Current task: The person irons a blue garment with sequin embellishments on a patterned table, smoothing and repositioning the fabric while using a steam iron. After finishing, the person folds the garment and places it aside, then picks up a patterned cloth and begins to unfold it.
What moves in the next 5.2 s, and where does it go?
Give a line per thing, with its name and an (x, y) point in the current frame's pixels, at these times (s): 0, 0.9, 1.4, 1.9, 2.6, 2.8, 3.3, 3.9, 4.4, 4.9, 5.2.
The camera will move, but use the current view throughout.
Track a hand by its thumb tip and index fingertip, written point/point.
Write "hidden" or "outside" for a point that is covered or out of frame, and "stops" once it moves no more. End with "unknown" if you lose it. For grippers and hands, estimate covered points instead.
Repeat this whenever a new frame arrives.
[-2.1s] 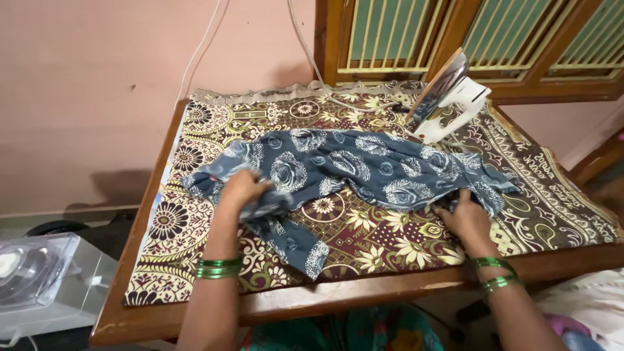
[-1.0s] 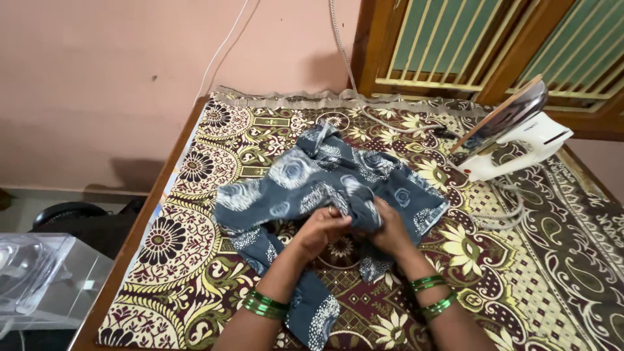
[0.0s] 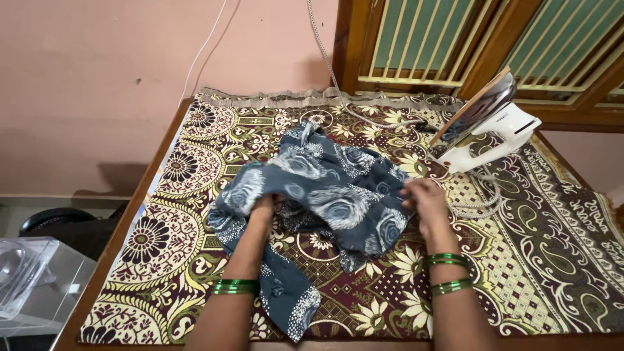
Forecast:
blue patterned garment: (317, 195) (309, 189) (309, 200) (308, 203) (302, 200) (299, 192) (245, 151) (255, 177) (271, 174) (260, 173) (264, 173)
left hand: (278, 184)/(278, 180) (250, 175)/(283, 174) (264, 184)/(279, 185) (271, 230)/(277, 225) (295, 202)/(294, 193) (255, 187)/(248, 195) (165, 103)/(187, 90) (301, 178)/(332, 191) (276, 175)/(293, 191) (252, 171)/(278, 174) (243, 170)/(264, 169)
right hand: (409, 180)/(407, 182) (402, 186)/(399, 189) (377, 209)/(399, 195) (389, 208)/(399, 204) (387, 210)/(392, 199) (403, 230)/(397, 226) (382, 47)/(380, 37) (348, 225)/(351, 192) (363, 230)/(358, 216) (321, 263)/(327, 219) (386, 220)/(382, 216)

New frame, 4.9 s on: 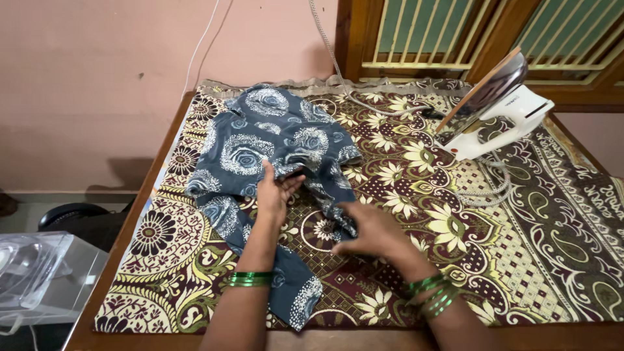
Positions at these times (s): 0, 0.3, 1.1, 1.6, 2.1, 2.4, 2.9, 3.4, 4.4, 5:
blue patterned garment: (271, 164) (274, 163) (286, 180) (279, 181) (278, 179) (280, 179) stops
left hand: (263, 162)/(289, 165) (254, 160)/(275, 160) (309, 211)/(293, 216) (308, 248)/(309, 239) (322, 235)/(319, 225) (318, 252)/(315, 234) (318, 254)/(313, 234) (317, 256)/(316, 231) (339, 225)/(339, 190) (333, 259)/(345, 204)
right hand: (333, 252)/(338, 208) (399, 209)/(395, 206) (457, 194)/(456, 189) (469, 194)/(468, 188) (447, 196)/(459, 197) (440, 197)/(454, 193) (443, 192)/(444, 181) (452, 190)/(453, 181) (460, 183)/(463, 180) (437, 197)/(438, 195)

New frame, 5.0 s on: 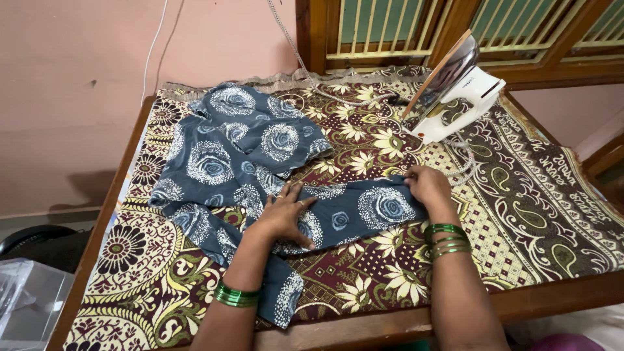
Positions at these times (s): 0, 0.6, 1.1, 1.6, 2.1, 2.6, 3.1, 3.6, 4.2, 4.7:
white steam iron: (455, 91) (455, 91) (455, 91) (455, 91) (455, 91) (455, 91) (455, 91) (461, 85) (499, 95) (454, 198)
left hand: (310, 253)/(317, 197) (308, 264)/(314, 200) (320, 255)/(313, 232) (320, 232)/(321, 215) (327, 250)/(324, 208) (327, 258)/(321, 204) (323, 263)/(316, 201) stops
right hand: (406, 181)/(407, 178) (367, 215)/(381, 179) (408, 210)/(418, 200) (407, 208)/(413, 197) (411, 194)/(416, 181) (408, 187)/(421, 172) (464, 162)/(472, 155) (471, 102)/(481, 94) (541, 87)/(540, 72) (462, 181)/(461, 179)

